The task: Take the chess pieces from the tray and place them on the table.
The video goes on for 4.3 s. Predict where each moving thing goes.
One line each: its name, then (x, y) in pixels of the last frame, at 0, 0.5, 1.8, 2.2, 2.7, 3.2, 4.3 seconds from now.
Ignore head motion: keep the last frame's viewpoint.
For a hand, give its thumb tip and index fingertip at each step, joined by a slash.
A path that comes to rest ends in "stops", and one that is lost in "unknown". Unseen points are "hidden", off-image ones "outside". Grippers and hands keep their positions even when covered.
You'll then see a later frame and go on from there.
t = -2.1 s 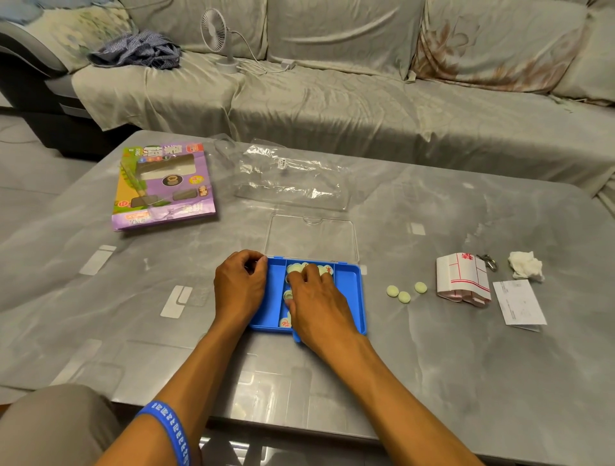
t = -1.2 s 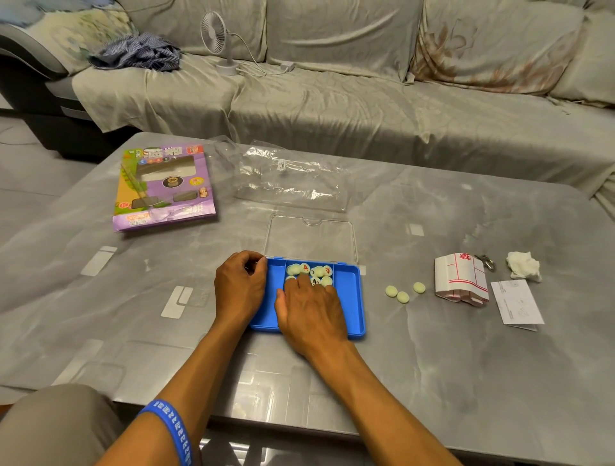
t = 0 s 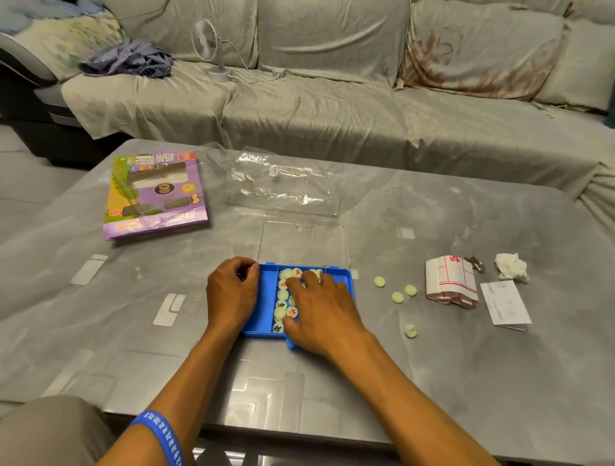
right hand: (285, 310)/(291, 277) (285, 310)/(300, 294) (279, 308)/(299, 276) (295, 287)/(305, 278) (290, 286)/(311, 298) (383, 272)/(392, 275) (308, 326)/(308, 311)

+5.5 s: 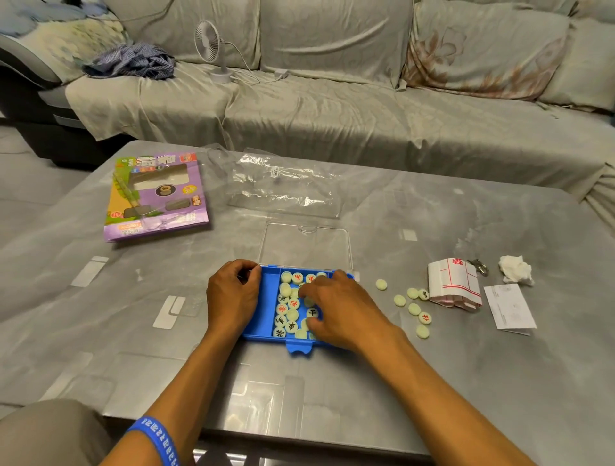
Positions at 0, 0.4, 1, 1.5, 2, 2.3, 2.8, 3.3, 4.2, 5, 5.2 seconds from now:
right hand: (310, 307)/(303, 286) (285, 310)/(300, 301) (291, 306)/(300, 301) (283, 284)/(298, 298) (278, 284)/(304, 302) (351, 233)/(358, 271) (341, 269)/(347, 284) (278, 303)/(292, 300) (275, 299)/(287, 319) (291, 293)/(294, 281) (299, 302)/(304, 290)

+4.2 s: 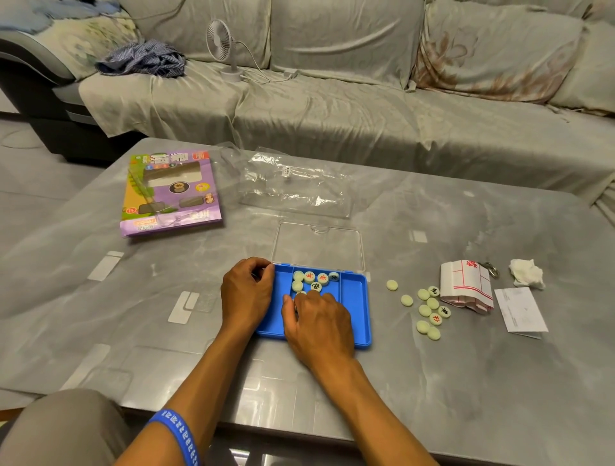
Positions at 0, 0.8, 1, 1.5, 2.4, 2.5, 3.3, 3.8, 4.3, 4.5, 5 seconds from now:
right hand: (289, 297)/(300, 318) (304, 292)/(307, 280) (312, 301)/(317, 290) (307, 300)/(306, 292) (330, 282)/(323, 278) (373, 276)/(366, 268) (313, 308)/(302, 299) (318, 314)/(306, 304) (321, 311)/(309, 304) (326, 307)/(314, 303) (423, 290)/(416, 286)

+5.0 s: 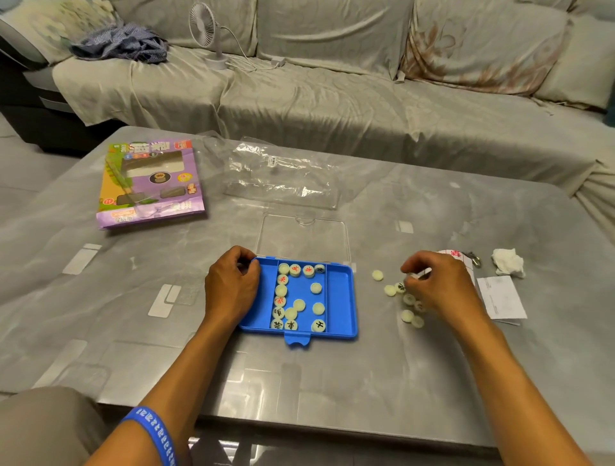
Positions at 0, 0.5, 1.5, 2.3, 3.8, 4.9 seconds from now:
right hand: (409, 281)/(402, 277) (295, 315)/(276, 307) (413, 281)/(406, 277) (287, 291)/(284, 286) (307, 285)/(297, 267) (290, 280)/(286, 275)

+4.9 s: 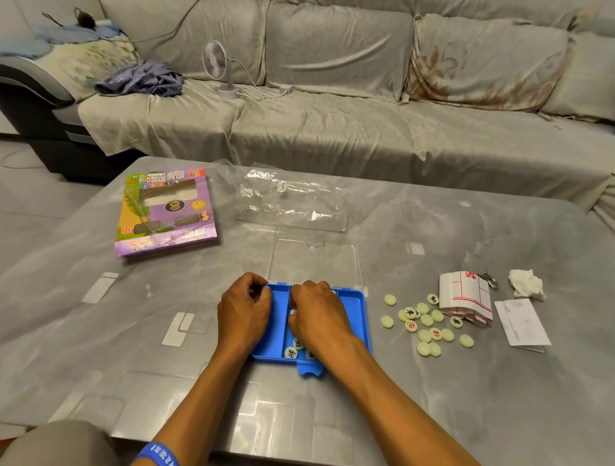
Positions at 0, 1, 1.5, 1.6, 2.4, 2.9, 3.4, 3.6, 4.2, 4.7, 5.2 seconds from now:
chess piece with black character: (290, 353) (290, 353) (290, 353) (290, 353) (290, 353) (290, 353) (290, 353) (290, 353) (290, 353) (290, 353) (291, 338)
right hand: (300, 305)/(296, 300) (429, 310)/(426, 305) (321, 313)/(313, 304) (320, 312)/(314, 300) (295, 338)/(289, 317) (291, 328)/(294, 313) (299, 304)/(295, 301) (301, 308)/(296, 303) (413, 309)/(410, 297) (312, 336)/(296, 320) (295, 336)/(285, 322)

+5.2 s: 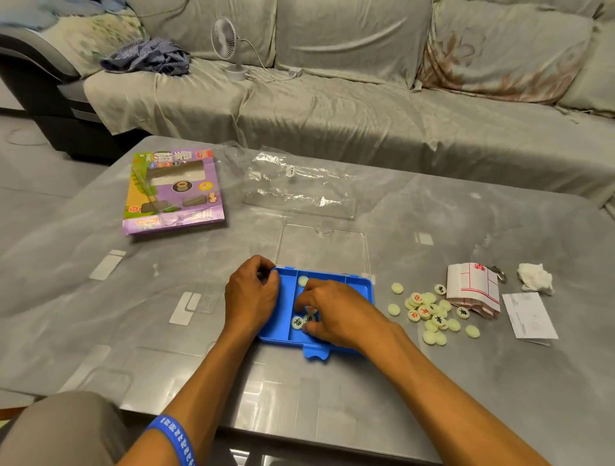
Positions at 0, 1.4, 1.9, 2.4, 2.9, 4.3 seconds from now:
chess piece with black character: (339, 340) (339, 340) (328, 313) hidden hidden hidden
chess piece with black character: (298, 322) (307, 331) (307, 331) (307, 331) (307, 331) (301, 326)
right hand: (302, 320)/(292, 306) (352, 316)/(337, 292) (323, 313)/(315, 306) (386, 276)/(384, 267) (336, 309)/(329, 296) (300, 328)/(300, 323)

